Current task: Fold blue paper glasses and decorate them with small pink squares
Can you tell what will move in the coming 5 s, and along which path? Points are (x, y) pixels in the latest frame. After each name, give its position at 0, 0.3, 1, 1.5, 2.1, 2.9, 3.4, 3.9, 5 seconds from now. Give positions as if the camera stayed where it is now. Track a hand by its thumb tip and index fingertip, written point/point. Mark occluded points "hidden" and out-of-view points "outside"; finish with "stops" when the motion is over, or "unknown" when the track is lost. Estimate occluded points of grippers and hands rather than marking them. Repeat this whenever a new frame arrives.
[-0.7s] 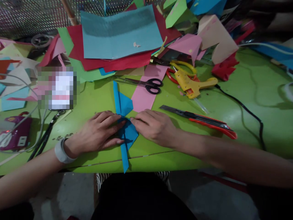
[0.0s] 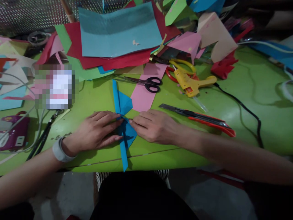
left hand: (120, 139)/(123, 123) (122, 142)/(126, 118) (123, 143)/(125, 120) (122, 142)/(124, 118) (124, 142)/(124, 118) (121, 118)/(115, 115) (129, 118)/(114, 115) (126, 119)/(114, 115) (119, 117)/(114, 116)
right hand: (135, 126)/(135, 125) (135, 126)/(134, 126) (130, 139)/(130, 121) (129, 139)/(135, 127) (136, 136)/(133, 123) (129, 123)/(138, 131) (128, 122)/(138, 129) (128, 124)/(139, 130) (129, 124)/(136, 132)

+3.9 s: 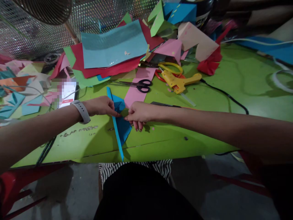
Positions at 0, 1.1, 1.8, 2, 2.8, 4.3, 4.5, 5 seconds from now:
left hand: (121, 117)/(111, 114) (114, 115)/(111, 115) (115, 124)/(115, 109) (114, 127)/(115, 113) (111, 132)/(116, 119) stops
right hand: (123, 121)/(131, 125) (124, 121)/(129, 127) (122, 113)/(119, 105) (120, 114)/(120, 111) (117, 115)/(120, 114) (117, 114)/(121, 113) (117, 115)/(120, 113) (117, 112)/(120, 113)

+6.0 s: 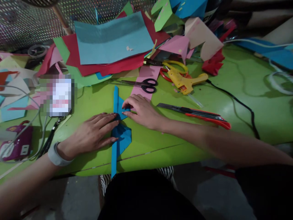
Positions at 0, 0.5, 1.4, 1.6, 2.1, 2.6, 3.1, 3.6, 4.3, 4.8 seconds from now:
left hand: (117, 140)/(120, 123) (119, 140)/(123, 121) (121, 116)/(114, 109) stops
right hand: (124, 112)/(123, 109) (124, 111)/(123, 110) (124, 113)/(125, 111) (125, 119)/(125, 111) (117, 127)/(129, 122) (117, 127)/(128, 121) (116, 127)/(128, 121) (117, 127)/(128, 121) (119, 123)/(129, 120) (132, 117)/(141, 116)

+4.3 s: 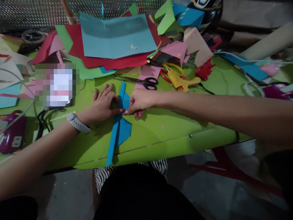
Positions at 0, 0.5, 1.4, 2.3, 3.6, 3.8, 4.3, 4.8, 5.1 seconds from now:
blue folded paper glasses: (120, 117) (121, 117) (106, 105) (126, 108) (123, 109) (123, 109) (121, 107) (119, 105) (117, 104)
right hand: (121, 117)/(132, 114) (135, 112)/(144, 111) (125, 89)/(121, 91) (147, 116)/(132, 112) (145, 127)/(134, 127) (144, 127)/(134, 128) (139, 121)/(135, 119) (137, 120)/(135, 117) (138, 117)/(138, 118)

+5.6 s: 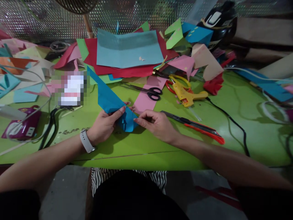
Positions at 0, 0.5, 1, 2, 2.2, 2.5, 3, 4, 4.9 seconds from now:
blue folded paper glasses: (118, 109) (118, 109) (118, 109) (118, 109) (118, 108) (118, 107) (119, 107) (117, 103) (115, 106)
left hand: (128, 108)/(128, 107) (128, 107)/(127, 107) (127, 109)/(127, 108) (131, 113)/(128, 102) (132, 113)/(128, 103) (133, 113)/(129, 102) (133, 111)/(129, 100) (131, 107)/(126, 98) (129, 109)/(127, 105)
right hand: (133, 121)/(139, 125) (133, 122)/(140, 125) (132, 122)/(140, 126) (134, 121)/(140, 123) (134, 118)/(139, 124) (131, 123)/(139, 128) (129, 123)/(135, 129) (129, 126)/(133, 126) (129, 124)/(135, 131)

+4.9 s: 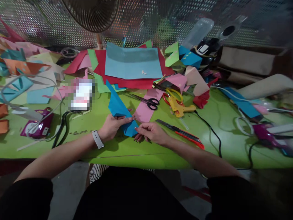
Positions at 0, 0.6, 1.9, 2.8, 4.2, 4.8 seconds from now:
blue folded paper glasses: (122, 114) (127, 112) (135, 124) (128, 109) (130, 118) (128, 114)
left hand: (134, 118)/(132, 113) (135, 116)/(133, 113) (119, 143)/(131, 128) (123, 105)/(124, 105) (129, 125)/(128, 109) (128, 126)/(128, 109)
right hand: (134, 130)/(137, 136) (135, 126)/(139, 133) (142, 114)/(145, 120) (138, 127)/(134, 113) (137, 137)/(131, 138) (127, 123)/(131, 119)

